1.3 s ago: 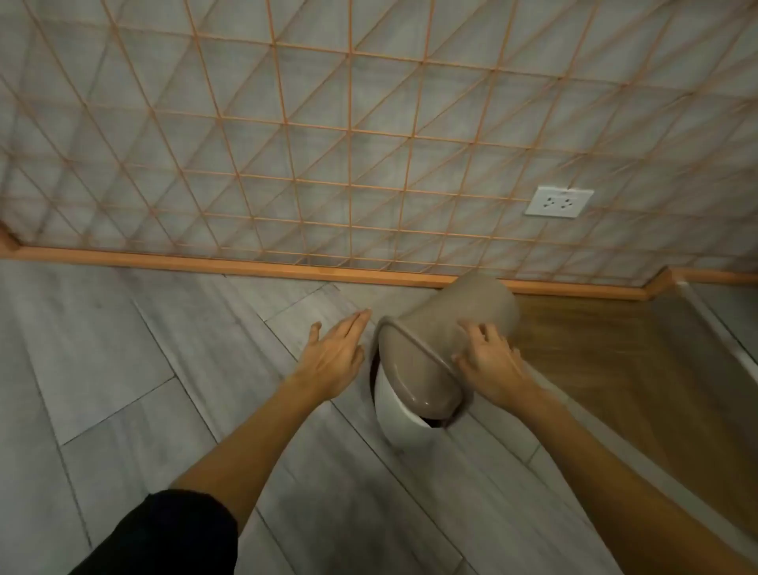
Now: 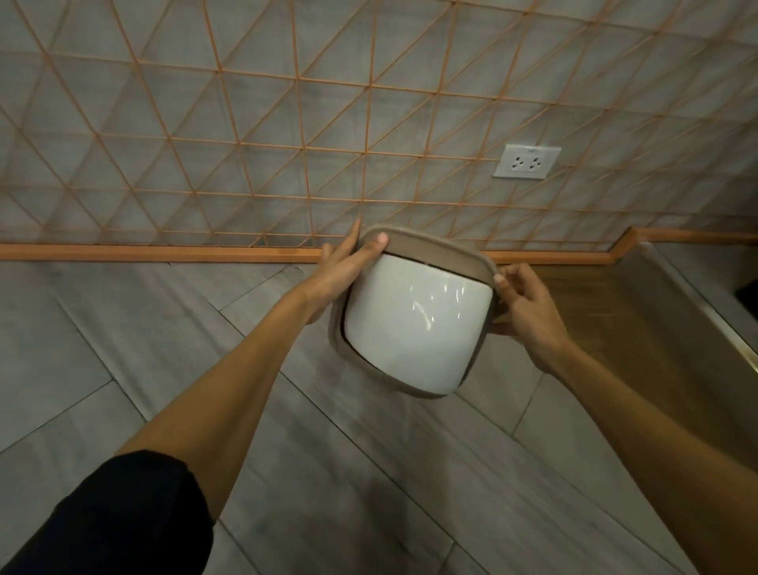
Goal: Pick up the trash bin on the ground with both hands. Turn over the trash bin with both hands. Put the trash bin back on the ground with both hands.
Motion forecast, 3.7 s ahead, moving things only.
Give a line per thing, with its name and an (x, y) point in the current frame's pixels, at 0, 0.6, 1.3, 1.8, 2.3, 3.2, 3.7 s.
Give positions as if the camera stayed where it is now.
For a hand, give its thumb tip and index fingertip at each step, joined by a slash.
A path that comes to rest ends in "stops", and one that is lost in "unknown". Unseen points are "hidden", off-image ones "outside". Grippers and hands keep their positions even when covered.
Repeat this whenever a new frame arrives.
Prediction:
brown trash bin with white swing lid: (415, 311) (426, 301) (434, 292) (439, 303) (425, 282) (404, 237) (403, 237)
left hand: (385, 232)/(360, 217) (385, 212)/(376, 226) (429, 282)/(369, 267) (405, 252)/(381, 238) (402, 233)/(364, 222) (384, 181)/(359, 180) (383, 175)/(342, 175)
right hand: (495, 275)/(493, 284) (510, 283)/(494, 286) (513, 236)/(496, 241) (504, 254)/(505, 244) (478, 233)/(478, 228) (445, 182)/(443, 196) (450, 177)/(478, 173)

